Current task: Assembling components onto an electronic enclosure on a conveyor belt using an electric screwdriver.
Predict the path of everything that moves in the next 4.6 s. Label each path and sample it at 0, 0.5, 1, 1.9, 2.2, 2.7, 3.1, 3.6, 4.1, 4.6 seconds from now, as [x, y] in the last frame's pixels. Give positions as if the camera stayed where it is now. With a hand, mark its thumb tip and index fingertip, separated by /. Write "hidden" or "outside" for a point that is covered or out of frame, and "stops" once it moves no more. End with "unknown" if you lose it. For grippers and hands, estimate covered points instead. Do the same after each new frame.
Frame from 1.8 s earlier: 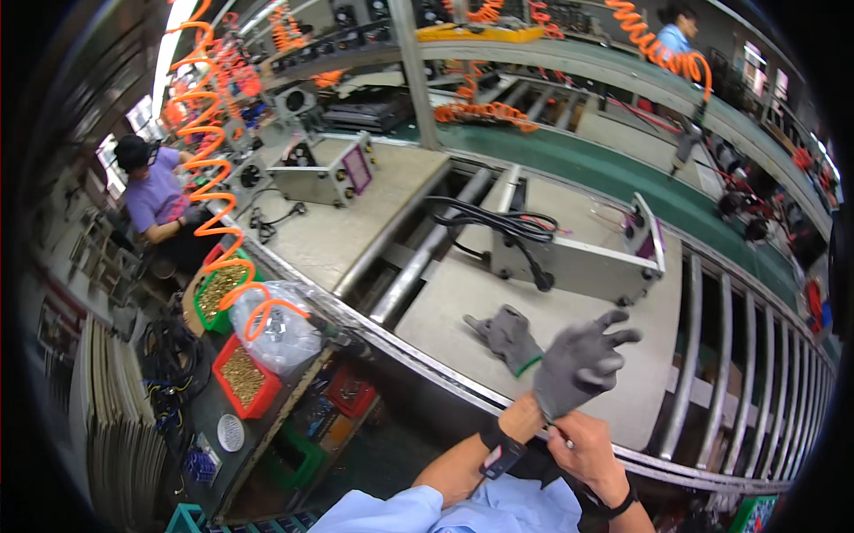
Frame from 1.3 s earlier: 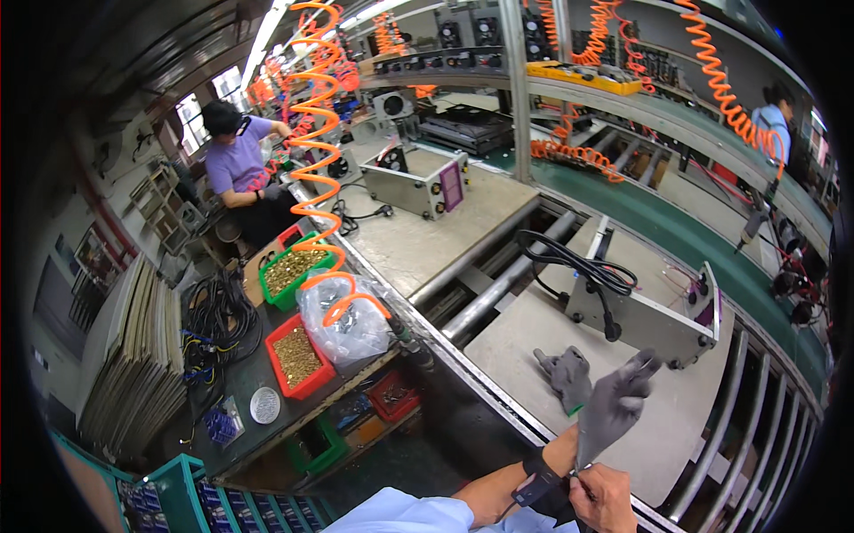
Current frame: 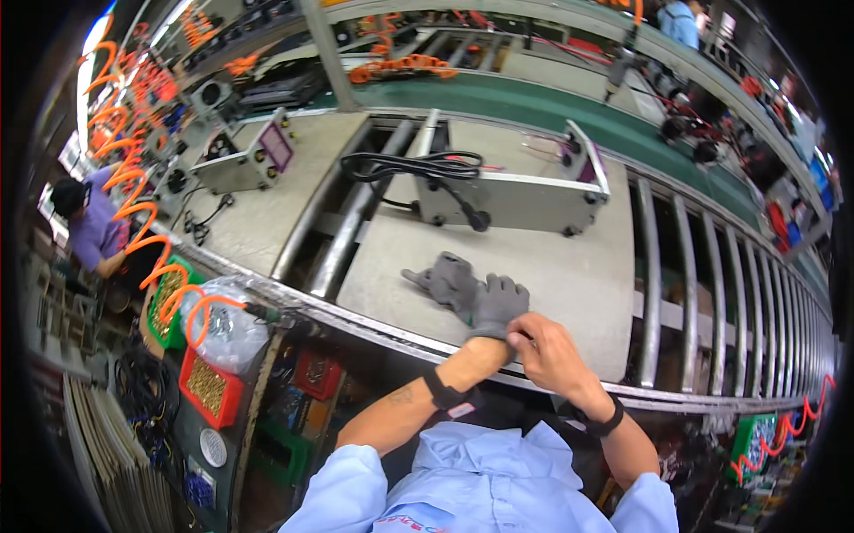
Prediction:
grey work glove with green cuff: [447, 284] [447, 284] [447, 284] [447, 284] [447, 284] [447, 284] [447, 284] [460, 281] [491, 297] [515, 316]
left hand: [526, 320]/[520, 299] [561, 337]/[555, 314] [563, 342]/[556, 325] [536, 257]/[528, 248] [569, 281]/[573, 273] [549, 285]/[526, 271] [586, 321]/[584, 296] [471, 315]/[474, 301] [497, 321]/[497, 312] [528, 349]/[529, 341]
right hand: [515, 338]/[512, 331] [507, 355]/[517, 344] [519, 342]/[526, 334] [512, 334]/[523, 321] [500, 366]/[507, 359] [505, 342]/[516, 332] [477, 376]/[476, 368] [505, 340]/[490, 319] [506, 361]/[505, 344] [530, 330]/[527, 322]

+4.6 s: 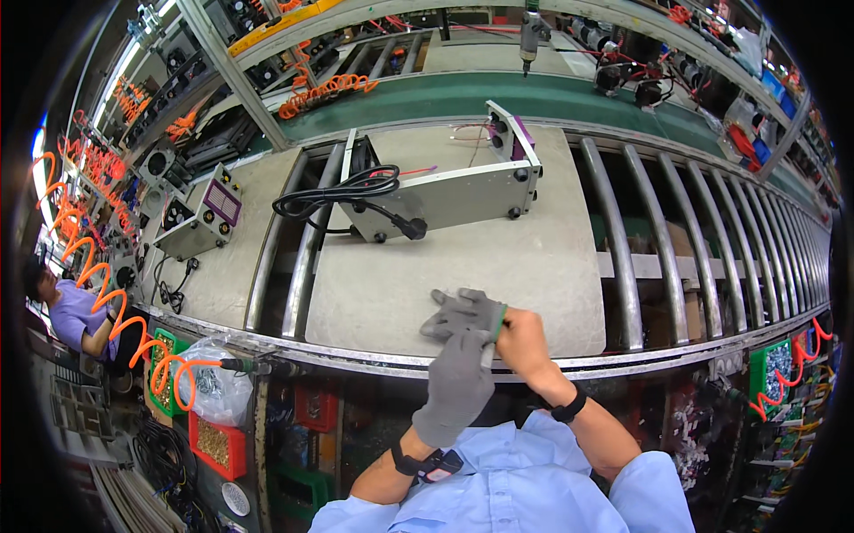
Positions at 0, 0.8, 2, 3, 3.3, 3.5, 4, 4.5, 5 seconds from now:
grey work glove with green cuff: [466, 316] [558, 290] hidden hidden hidden hidden hidden hidden hidden
left hand: [488, 346]/[486, 338] [550, 369]/[551, 359] [543, 340]/[554, 334] [557, 324]/[564, 312] [547, 296]/[545, 276] [549, 281]/[546, 272] [571, 330]/[564, 312] [572, 352]/[569, 328] [591, 357]/[583, 344]
right hand: [491, 325]/[485, 317] [573, 269]/[543, 244] [562, 203]/[515, 169] [521, 224]/[508, 219] [507, 247]/[514, 240] [500, 259]/[510, 247] [515, 226]/[506, 230] [535, 214]/[520, 212] [499, 269]/[499, 266]

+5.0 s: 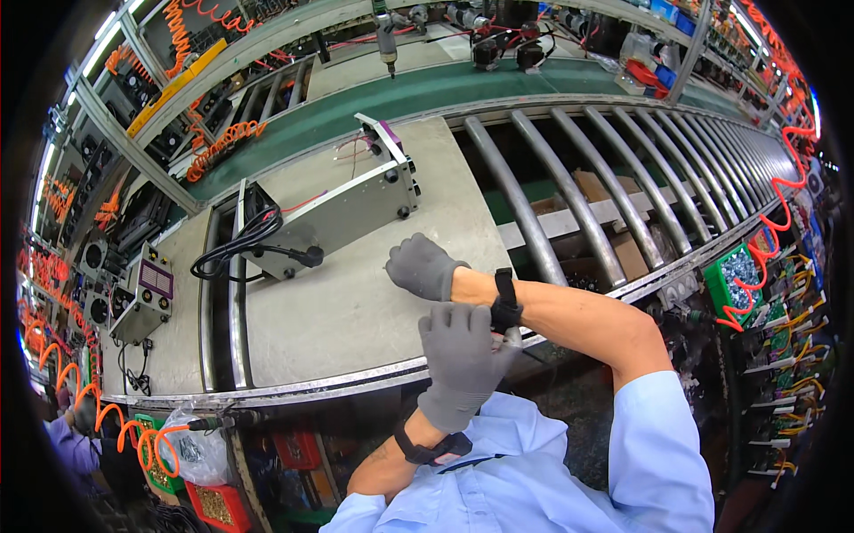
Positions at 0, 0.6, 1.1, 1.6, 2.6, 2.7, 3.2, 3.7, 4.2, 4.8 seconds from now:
left hand: [505, 329]/[488, 320] [489, 314]/[469, 302] [441, 292]/[430, 288] [460, 298]/[453, 287] [463, 287]/[459, 286] [463, 286]/[460, 284] [469, 334]/[468, 324] [499, 337]/[507, 344] [488, 348]/[492, 339] [288, 235]/[262, 217]
right hand: [403, 271]/[402, 268] [403, 257]/[407, 248] [400, 258]/[402, 261] [401, 262]/[412, 263] [392, 297]/[398, 290] [389, 298]/[395, 290] [408, 216]/[404, 231] [390, 246]/[387, 237] [395, 253]/[402, 253] [357, 204]/[371, 184]

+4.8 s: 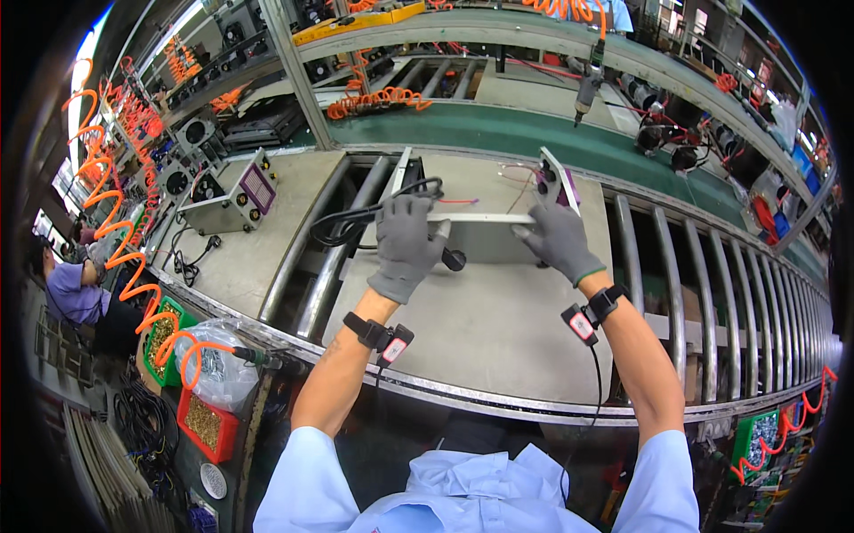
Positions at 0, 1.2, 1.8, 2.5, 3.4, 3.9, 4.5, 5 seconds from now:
grey metal enclosure with purple panel and power cord: [480, 229] [531, 334] [533, 340] [538, 342] [542, 332] [545, 325] stops
left hand: [444, 228]/[428, 198] [429, 250]/[412, 220] [463, 312]/[503, 296] [416, 232]/[422, 254] [438, 347]/[435, 320] [451, 348]/[443, 317] [457, 341]/[446, 317] [458, 342]/[448, 317]
right hand: [516, 232]/[535, 220] [588, 353]/[608, 339] [587, 356]/[608, 344] [582, 362]/[607, 345] [529, 297]/[535, 325] [529, 324]/[516, 320] [534, 326]/[512, 318] [513, 292]/[506, 286]

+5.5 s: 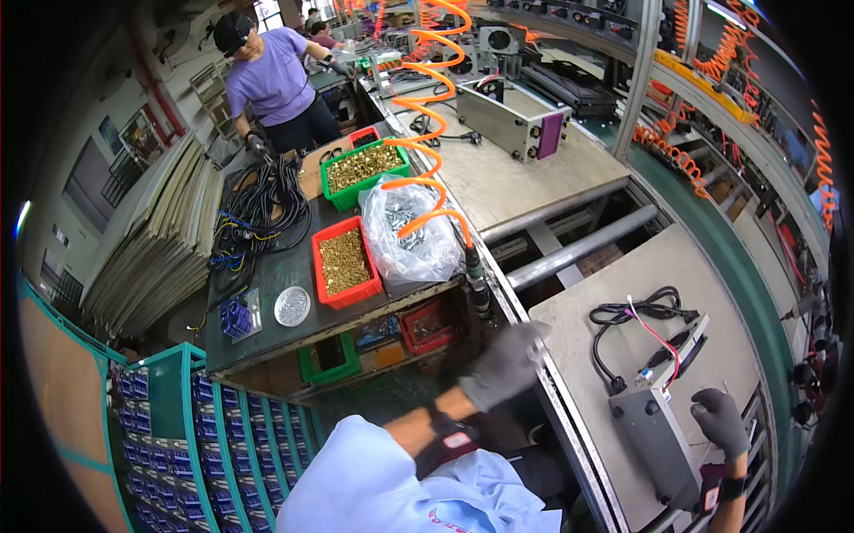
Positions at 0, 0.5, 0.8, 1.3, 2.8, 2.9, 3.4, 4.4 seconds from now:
grey metal enclosure with purple panel and power cord: [660, 440] [663, 433] [665, 428] [666, 426] [643, 425] stops
silver power screwdriver with red coiled hose: hidden hidden hidden hidden hidden outside outside [593, 528]
left hand: [538, 350]/[543, 329] [347, 271]/[348, 257] [354, 269]/[354, 263] [345, 260]/[343, 256] [617, 448]/[622, 445] [616, 445]/[618, 442] [620, 476]/[616, 476] [681, 470]/[683, 446]
right hand: [695, 411]/[696, 402] [671, 445]/[690, 435] [669, 443]/[692, 435] [673, 449]/[695, 439] outside outside outside outside

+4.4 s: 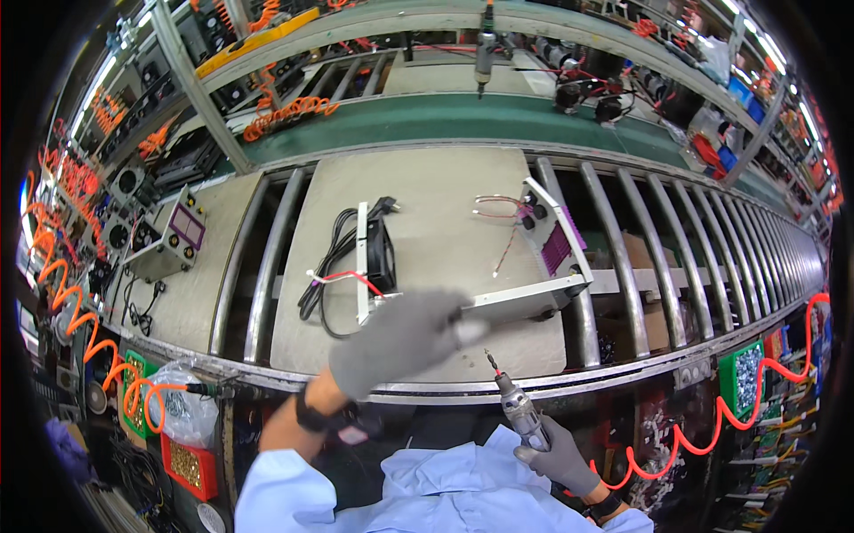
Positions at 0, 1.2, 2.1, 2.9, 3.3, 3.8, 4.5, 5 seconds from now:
silver power screwdriver with red coiled hose: [522, 413] [539, 418] [517, 393] [509, 393] [516, 393] [513, 396] [506, 400] [507, 406]
small silver metal standoffs: hidden hidden hidden hidden hidden [235, 430] [419, 356] [421, 354]
left hand: [478, 333]/[462, 310] [478, 281]/[468, 252] [393, 345]/[373, 312] [191, 415]/[194, 403] [187, 411]/[186, 407] [236, 430]/[240, 424] [410, 348]/[407, 345] [401, 346]/[406, 340]
right hand: [517, 452]/[524, 433] [532, 451]/[544, 430] [516, 426]/[519, 407] [506, 428]/[512, 407] [511, 428]/[517, 409] [511, 430]/[517, 409] [502, 433]/[512, 416] [498, 441]/[509, 424]

